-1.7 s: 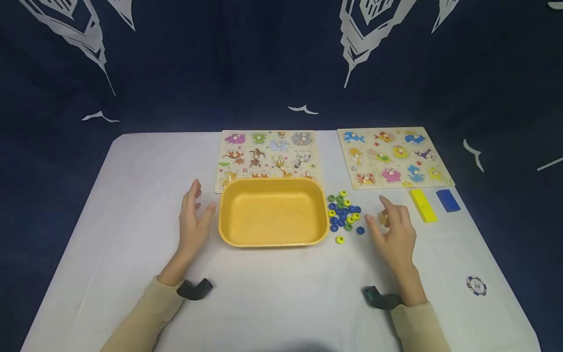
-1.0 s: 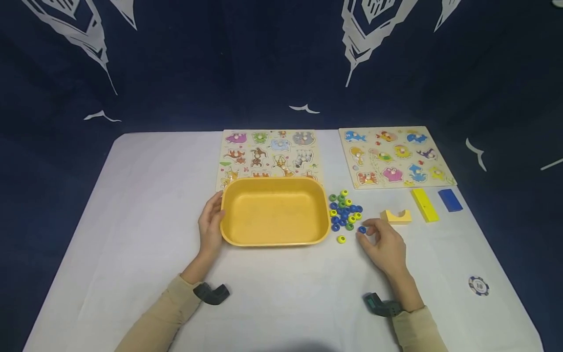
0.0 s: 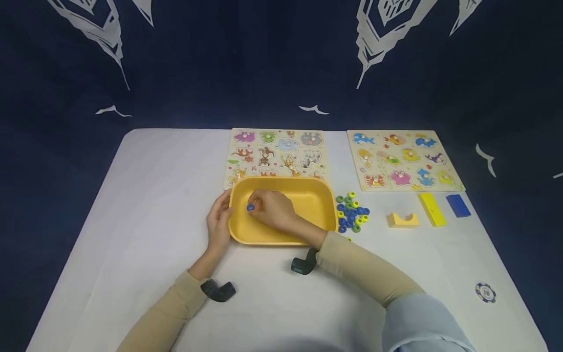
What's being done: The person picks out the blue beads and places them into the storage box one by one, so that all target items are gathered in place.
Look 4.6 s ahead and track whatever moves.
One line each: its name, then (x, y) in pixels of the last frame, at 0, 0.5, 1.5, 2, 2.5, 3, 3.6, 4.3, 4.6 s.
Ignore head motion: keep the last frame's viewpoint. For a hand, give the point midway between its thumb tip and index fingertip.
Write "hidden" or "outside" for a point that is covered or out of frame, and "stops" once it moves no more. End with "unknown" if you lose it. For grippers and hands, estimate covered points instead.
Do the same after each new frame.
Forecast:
blue bead: (342, 229) (342, 229) (342, 229) (342, 228) (345, 222) (302, 192) (257, 211) stops
right hand: (257, 207) (253, 207) (350, 225) (347, 228) (348, 222) (307, 193) (263, 210) (305, 192) (351, 203)

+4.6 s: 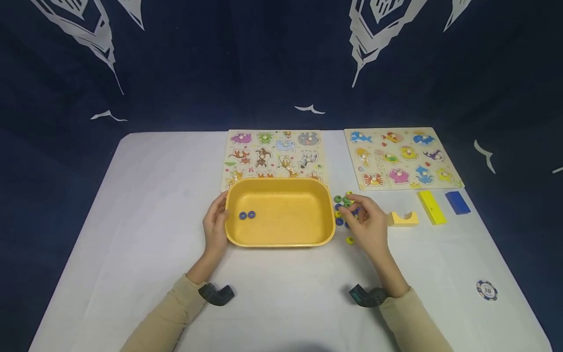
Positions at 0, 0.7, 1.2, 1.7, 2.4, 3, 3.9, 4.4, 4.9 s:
blue bead: (340, 222) (341, 220) (343, 208) (275, 195) (258, 211) stops
blue bead: (347, 225) (347, 225) (347, 225) (347, 225) (347, 225) (348, 225) (348, 226) (336, 201) (274, 195)
right hand: (349, 203) (346, 220) (347, 208) (282, 196) (265, 210) (328, 206) (352, 226) (339, 203) (278, 196)

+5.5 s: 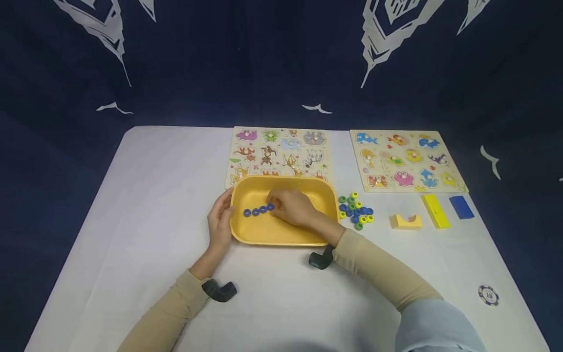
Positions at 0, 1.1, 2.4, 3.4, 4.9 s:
blue bead: (355, 220) (356, 219) (293, 193) (278, 206) (278, 206)
blue bead: (349, 212) (349, 212) (349, 212) hidden (335, 195)
right hand: (275, 207) (361, 219) (299, 194) (312, 192) (341, 197)

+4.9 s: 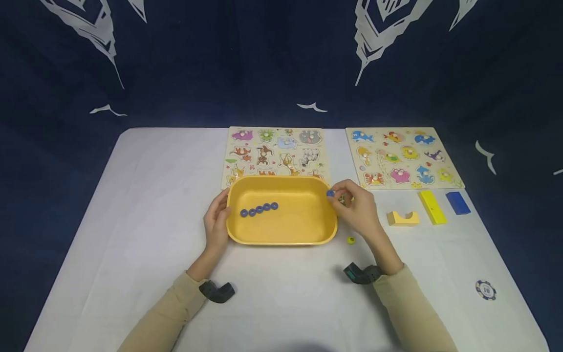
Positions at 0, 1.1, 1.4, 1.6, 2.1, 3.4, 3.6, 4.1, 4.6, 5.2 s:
blue bead: (331, 194) (281, 204) stops
blue bead: (340, 206) (340, 206) (340, 206) (340, 206) (340, 206) (246, 222) stops
right hand: (336, 195) (299, 193) (341, 188) (351, 196) (347, 204) (253, 222) (257, 216) (342, 200) (360, 208) (357, 205)

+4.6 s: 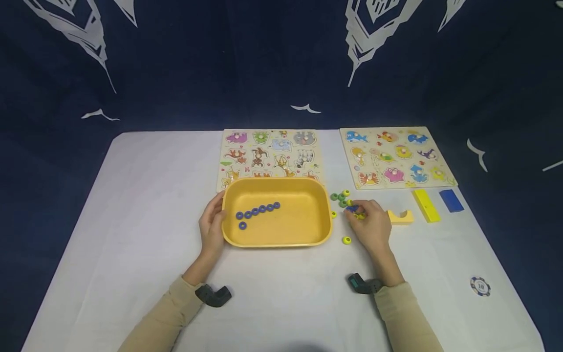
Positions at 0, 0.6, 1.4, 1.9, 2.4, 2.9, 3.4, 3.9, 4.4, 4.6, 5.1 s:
blue bead: (351, 209) (348, 205) (255, 216) (249, 223) stops
blue bead: (355, 209) (355, 209) (355, 209) (355, 209) (356, 208) (356, 207) (357, 206) (355, 205) (325, 191) (292, 197) (257, 219)
right hand: (355, 208) (352, 205) (260, 216) (256, 220) (325, 202) (362, 202) (361, 206) (361, 206) (331, 192) (298, 199) (262, 219)

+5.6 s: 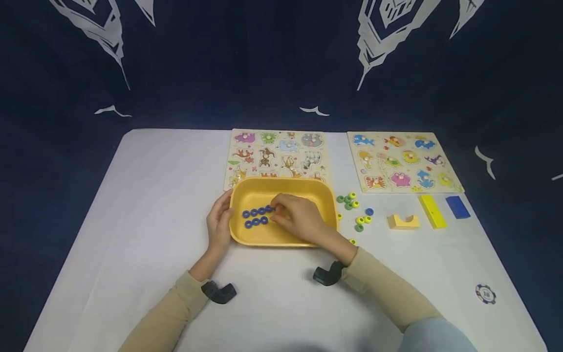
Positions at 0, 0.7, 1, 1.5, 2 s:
blue bead: (369, 211) (369, 211) (369, 211) (364, 211) (343, 195)
right hand: (278, 213) (375, 203) (373, 207) (370, 208) (346, 196)

